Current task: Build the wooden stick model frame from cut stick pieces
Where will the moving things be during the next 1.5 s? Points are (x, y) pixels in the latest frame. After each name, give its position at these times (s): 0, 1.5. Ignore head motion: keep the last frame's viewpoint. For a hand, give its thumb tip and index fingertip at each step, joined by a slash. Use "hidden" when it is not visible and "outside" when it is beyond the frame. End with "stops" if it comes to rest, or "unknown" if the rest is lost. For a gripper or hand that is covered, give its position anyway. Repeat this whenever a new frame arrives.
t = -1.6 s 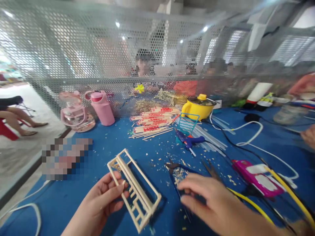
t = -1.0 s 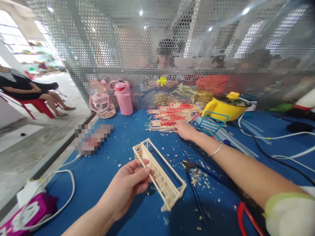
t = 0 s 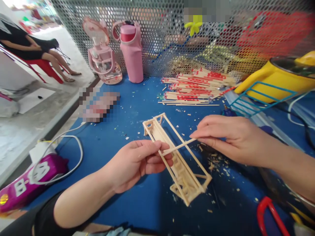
wooden stick model frame: (177, 159) (163, 139)
long wooden stick: (179, 146) (225, 204)
left hand: (162, 144)/(169, 148) (161, 149)/(160, 147)
right hand: (201, 138)/(191, 139) (264, 216)/(241, 204)

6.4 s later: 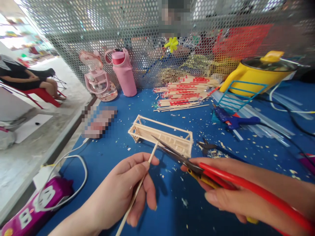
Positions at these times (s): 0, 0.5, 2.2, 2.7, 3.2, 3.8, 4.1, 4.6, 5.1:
long wooden stick: (138, 187) (140, 190) (118, 217) (117, 161) stops
short wooden stick piece: hidden hidden (109, 139) (109, 139) (151, 176) (186, 216) (188, 215) (188, 203) (158, 165)
red and yellow handled scissors: hidden (194, 173) hidden hidden (264, 218) (220, 221) (219, 223) (221, 203) (240, 186)
left hand: (148, 161)/(158, 166) (150, 165)/(159, 171) (133, 174)/(136, 162) (111, 131)/(114, 131) (148, 174)/(150, 171) (194, 217)/(193, 208) (190, 215)/(194, 210) (192, 204)/(191, 200) (164, 173)/(158, 163)

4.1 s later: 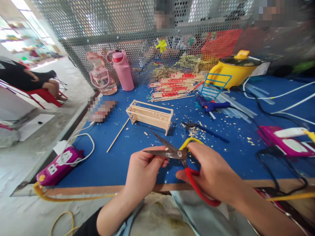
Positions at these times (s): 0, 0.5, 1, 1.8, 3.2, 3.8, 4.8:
wooden stick model frame: (150, 116) (150, 116) (150, 116) (150, 116) (151, 112) (152, 114) (165, 132)
short wooden stick piece: (164, 151) (165, 147) (147, 126) (168, 127) hidden (151, 111) (160, 126)
red and yellow handled scissors: (185, 157) (190, 152) (206, 144) (227, 133) stops
left hand: (165, 151)/(169, 151) (168, 147)/(169, 148) (150, 128)/(148, 128) (169, 128)/(157, 132) (150, 109)/(148, 113) (153, 113)/(152, 113) (158, 124)/(157, 119)
right hand: (177, 170)/(186, 159) (191, 158)/(191, 158) unknown

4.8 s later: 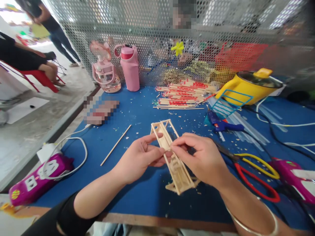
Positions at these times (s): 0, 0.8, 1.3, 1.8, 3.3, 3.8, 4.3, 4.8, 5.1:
wooden stick model frame: (174, 157) (173, 155) (174, 156) (172, 155) (171, 127) (168, 128) stops
short wooden stick piece: (168, 150) (170, 148) (171, 149) (170, 148) (192, 155) (187, 198) (191, 210) (182, 200) (185, 196)
red and yellow handled scissors: (237, 160) (237, 160) (237, 160) (237, 160) (237, 160) (237, 160) (237, 160) (236, 162) (263, 228)
left hand: (167, 149)/(164, 136) (168, 148)/(158, 130) (169, 150)/(150, 125) (172, 150)/(155, 126) (155, 115)/(155, 117) (186, 203)/(191, 201) (194, 215)/(192, 229) (191, 209)/(191, 202) (194, 207)/(192, 196)
right hand: (174, 147)/(171, 150) (179, 148)/(173, 150) (179, 148)/(172, 150) (176, 149)/(169, 151) (200, 155)/(195, 157) (194, 200)/(188, 198) (226, 196)/(218, 181) (248, 176)/(242, 152) (240, 218)/(239, 195)

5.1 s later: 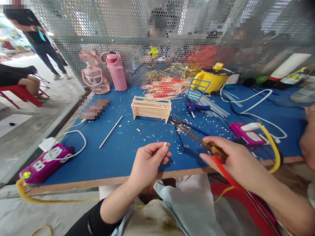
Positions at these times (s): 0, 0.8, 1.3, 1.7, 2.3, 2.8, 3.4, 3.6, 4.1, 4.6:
short wooden stick piece: (165, 144) (169, 149) (162, 143) (163, 145) (165, 142) (167, 136) (170, 142) (179, 149) (170, 142) (171, 143)
red and yellow handled scissors: (213, 150) (187, 156) (210, 157) (219, 136) (223, 135) stops
blue handled cutting pliers: (178, 125) (178, 125) (178, 125) (178, 125) (194, 124) (183, 141) (178, 145) (184, 142) (178, 145) (179, 145)
left hand: (170, 145)/(171, 146) (168, 152)/(174, 156) (165, 145)/(167, 146) (167, 146)/(168, 145) (167, 141)/(169, 147) (169, 138)/(173, 142) (170, 146)/(174, 151) (174, 150)/(180, 150) (170, 146)/(175, 145) (171, 147)/(175, 149)
right hand: (203, 153)/(202, 141) (180, 169)/(179, 151) (205, 166)/(202, 149) (203, 136)/(210, 128) (203, 138)/(194, 125) (189, 160)/(179, 133) (189, 162)/(177, 138) (188, 158)/(178, 136) (189, 163)/(179, 135) (186, 161)/(177, 140)

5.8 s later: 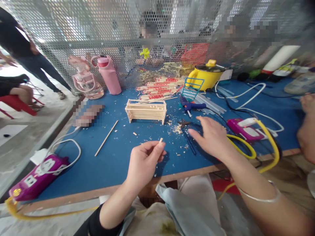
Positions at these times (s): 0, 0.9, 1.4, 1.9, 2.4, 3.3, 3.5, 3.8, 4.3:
short wooden stick piece: (161, 140) (164, 142) (164, 147) (165, 150) (167, 152) (154, 145) (152, 145) hidden hidden
red and yellow handled scissors: (228, 138) hidden hidden (177, 167) (182, 169) (221, 139) (226, 136) (213, 136) (213, 128)
left hand: (164, 142)/(165, 147) (165, 145)/(169, 150) (162, 153)/(169, 158) (164, 155)/(170, 163) (165, 156)/(168, 162) (155, 146)/(160, 148) (156, 145)/(158, 144) (171, 141)/(172, 147) (175, 143)/(177, 146)

